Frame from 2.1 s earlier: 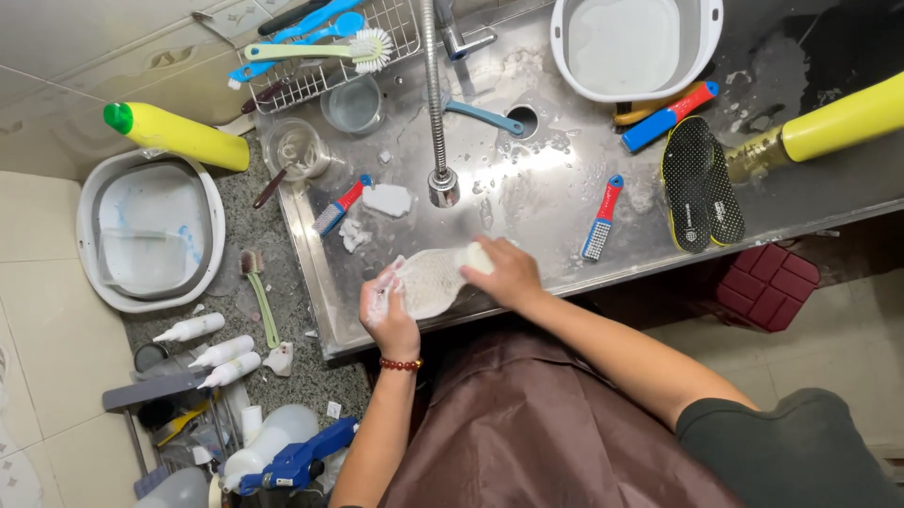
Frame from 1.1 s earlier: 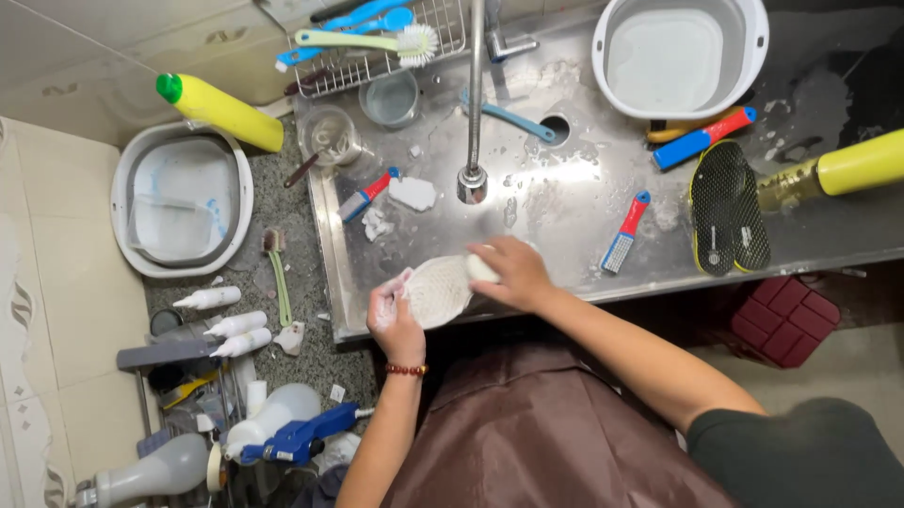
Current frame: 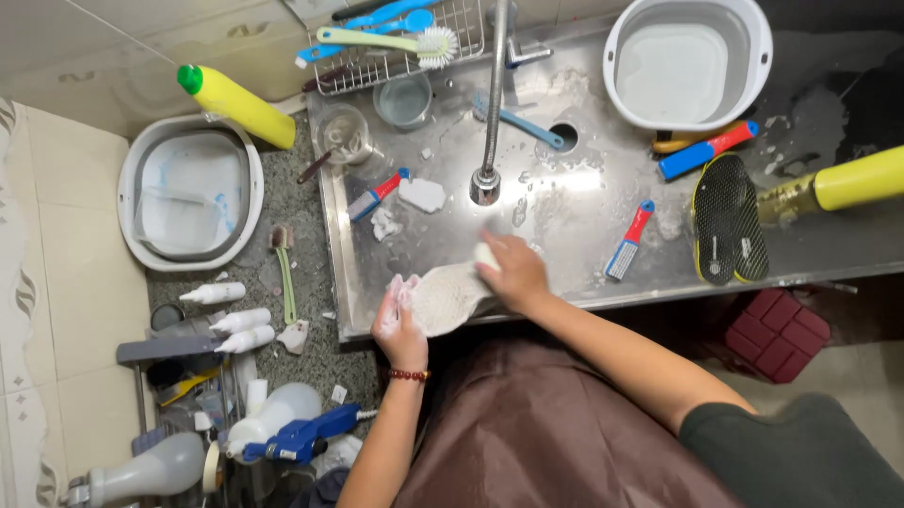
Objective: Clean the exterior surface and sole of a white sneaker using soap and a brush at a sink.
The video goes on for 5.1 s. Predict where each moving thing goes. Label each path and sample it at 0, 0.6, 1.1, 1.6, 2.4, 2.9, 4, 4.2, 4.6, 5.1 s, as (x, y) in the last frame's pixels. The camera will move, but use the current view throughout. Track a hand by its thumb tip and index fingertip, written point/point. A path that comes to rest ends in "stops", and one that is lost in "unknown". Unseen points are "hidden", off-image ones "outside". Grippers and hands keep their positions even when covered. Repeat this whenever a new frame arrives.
white sneaker: (448, 294) (442, 294) (468, 282) (498, 268) (440, 277) (476, 278) (469, 278) (448, 279) (463, 278) (446, 278)
white oval scrub brush: (486, 257) (478, 265) (536, 261) (548, 232) (459, 285) (523, 259) (505, 262) (471, 286) (497, 268) (475, 282)
left hand: (405, 295)/(399, 277) (403, 294)/(398, 277) (451, 305)/(445, 269) (496, 317)/(469, 253) (469, 291)/(457, 254) (472, 308)/(450, 261) (469, 303)/(444, 258) (463, 295)/(446, 256) (467, 303)/(440, 261) (468, 298)/(437, 259)
right hand: (476, 268)/(483, 230) (468, 273)/(475, 238) (565, 225)/(531, 234) (590, 200)/(546, 193) (444, 303)/(450, 253) (510, 262)/(520, 235) (486, 274)/(490, 241) (458, 300)/(458, 261) (486, 276)/(487, 245) (464, 296)/(462, 259)

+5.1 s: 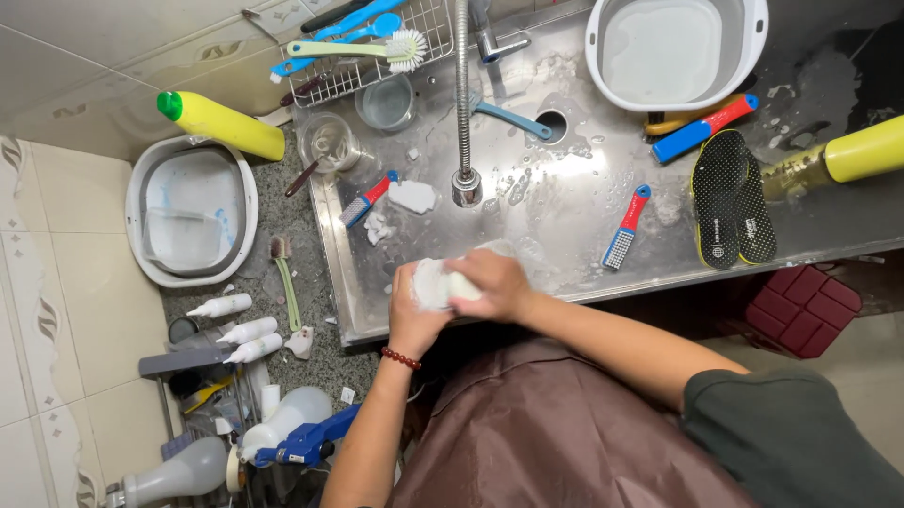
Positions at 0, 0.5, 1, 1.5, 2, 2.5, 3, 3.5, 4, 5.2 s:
white sneaker: (435, 284) (467, 280) (449, 287) (459, 280) (447, 277) (433, 274) (437, 262) (448, 271) (443, 254) (474, 244)
white oval scrub brush: (463, 286) (522, 234) (480, 269) (490, 248) (482, 274) (462, 282) (438, 289) (488, 269) (438, 275) (496, 255)
left hand: (459, 301)/(425, 265) (461, 313)/(421, 273) (460, 313)/(426, 271) (456, 310)/(429, 266) (453, 303)/(420, 257) (454, 299)/(431, 252) (447, 294)/(432, 251) (441, 303)/(424, 252) (455, 291)/(443, 257) (495, 274)/(476, 228)
right hand: (453, 301)/(449, 264) (496, 255)/(508, 205) (474, 283)/(479, 240) (487, 254)/(496, 217) (470, 298)/(466, 253) (452, 299)/(444, 252) (440, 309)/(430, 263) (480, 295)/(467, 256) (447, 290)/(434, 252) (477, 281)/(487, 237)

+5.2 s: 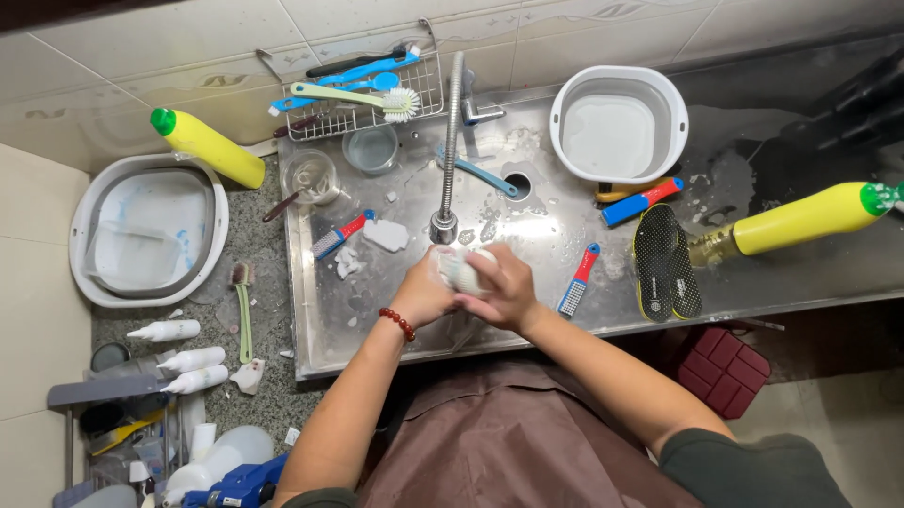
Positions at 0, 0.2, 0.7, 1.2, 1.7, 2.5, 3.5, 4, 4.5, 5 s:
white sneaker: (451, 270) (448, 270) (462, 270) (438, 267) (464, 298) (500, 275) (447, 272) (443, 277) (461, 268) (467, 290)
white oval scrub brush: (475, 272) (482, 272) (510, 273) (472, 265) (462, 248) (558, 281) (490, 267) (481, 276) (494, 274) (526, 303)
left hand: (469, 298)/(453, 256) (460, 296)/(447, 254) (451, 287)/(432, 245) (450, 292)/(435, 251) (476, 290)/(457, 241) (511, 305)/(477, 270) (486, 281)/(491, 287) (453, 273)/(460, 273) (457, 269)/(462, 268) (513, 314)/(514, 311)
right hand: (456, 297)/(468, 254) (468, 299)/(476, 258) (499, 291)/(509, 251) (458, 289)/(464, 251) (454, 269)/(463, 224) (577, 259)/(564, 242) (482, 289)/(504, 252) (468, 290)/(490, 252) (483, 294)/(503, 257) (515, 312)/(531, 277)

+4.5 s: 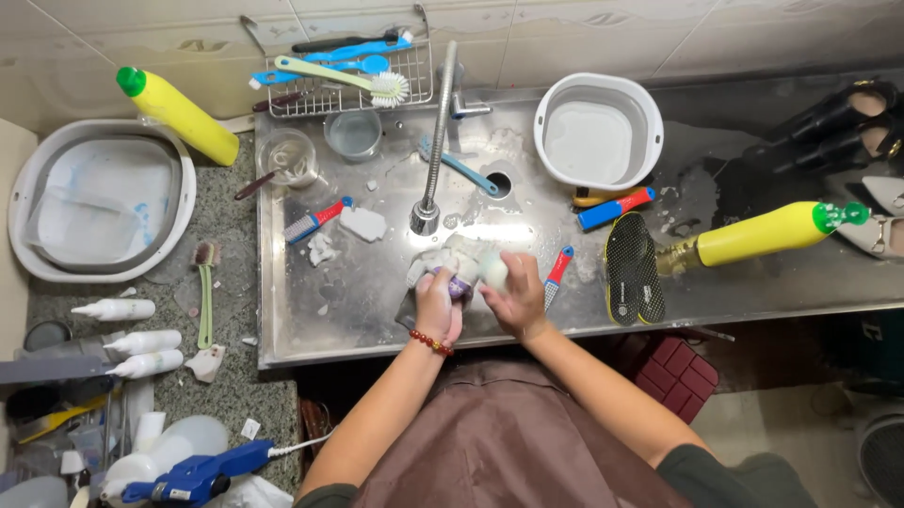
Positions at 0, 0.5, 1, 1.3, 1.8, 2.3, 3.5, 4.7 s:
white sneaker: (455, 262) (456, 285) (457, 287) (456, 286) (443, 296) (433, 296) (396, 272) (404, 269)
white oval scrub brush: (493, 270) (508, 301) (493, 297) (474, 285) (484, 306) (444, 303) (445, 258) (461, 248)
left hand: (450, 262)/(456, 262) (502, 311)/(502, 309) (495, 318)/(492, 306) (493, 317)/(488, 307) (489, 326)/(483, 317) (477, 323)/(467, 303) (431, 297)/(428, 298) (420, 299)/(423, 292)
right hand: (480, 289)/(504, 254) (509, 309)/(527, 275) (496, 303)/(494, 280) (487, 289)/(487, 268) (492, 312)/(495, 285) (457, 302)/(453, 276) (447, 260)/(446, 225) (418, 244)/(409, 207)

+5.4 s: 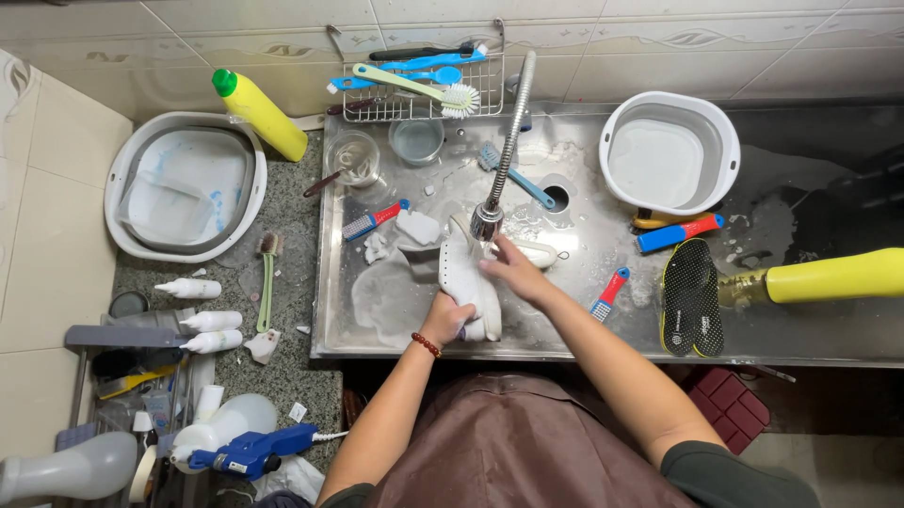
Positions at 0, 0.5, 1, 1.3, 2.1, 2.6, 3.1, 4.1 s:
white sneaker: (468, 278) (472, 291) (477, 283) (486, 281) (498, 281) (520, 266) (510, 265) (417, 249)
flexible metal faucet sprayer: (499, 183) (499, 183) (511, 180) (507, 164) (510, 173) stops
left hand: (473, 306)/(478, 292) (478, 323)/(488, 307) (496, 313)/(498, 305) (505, 318)/(506, 309) (461, 295)/(460, 307) (503, 212)/(518, 210) (468, 209)/(476, 206) (359, 253)/(363, 235)
right hand: (485, 263)/(488, 236) (468, 226)/(457, 239) (492, 236)/(494, 198) (479, 223)/(483, 191) (482, 253)/(492, 228) (508, 261)/(528, 221) (551, 279)/(544, 282) (462, 223)/(466, 219)

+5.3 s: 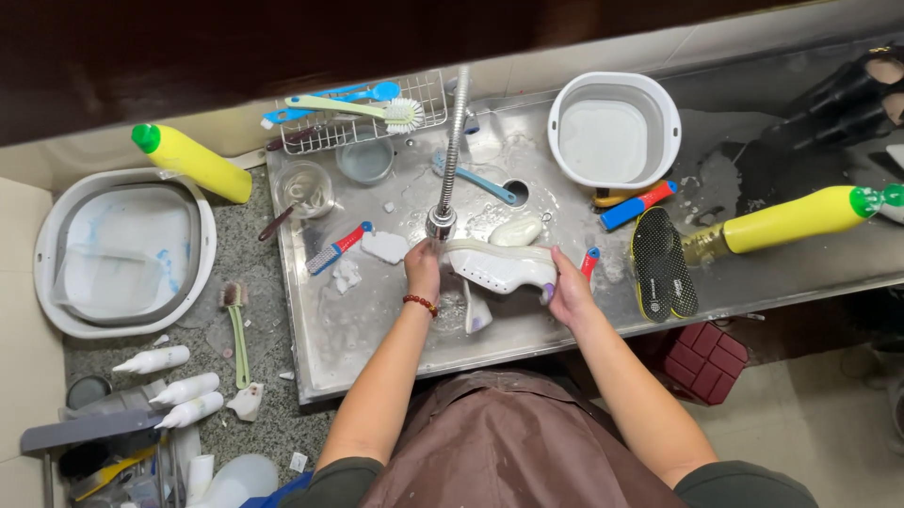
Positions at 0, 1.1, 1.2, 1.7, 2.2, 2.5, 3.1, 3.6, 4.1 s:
white sneaker: (497, 268) (488, 269) (483, 272) (454, 275) (476, 283) (482, 285) (477, 288) (387, 324) (354, 340)
white sponge: (384, 246) (384, 246) (384, 246) (384, 246) (384, 246) (384, 246) (384, 246) (384, 246) (415, 259)
left hand: (435, 240)/(442, 244) (426, 235)/(441, 220) (427, 240)/(448, 227) (403, 237)/(425, 226) (412, 252)/(419, 254) (416, 256)/(419, 249) (417, 265)/(429, 249) (367, 328)/(353, 313) (338, 345)/(320, 336)
right hand: (555, 248)/(534, 248) (541, 267)/(503, 281) (533, 270)/(494, 286) (494, 292)/(492, 275) (524, 276)/(498, 292) (536, 285)/(514, 286) (530, 284)/(516, 282) (407, 266)/(404, 262) (408, 250)/(399, 239)

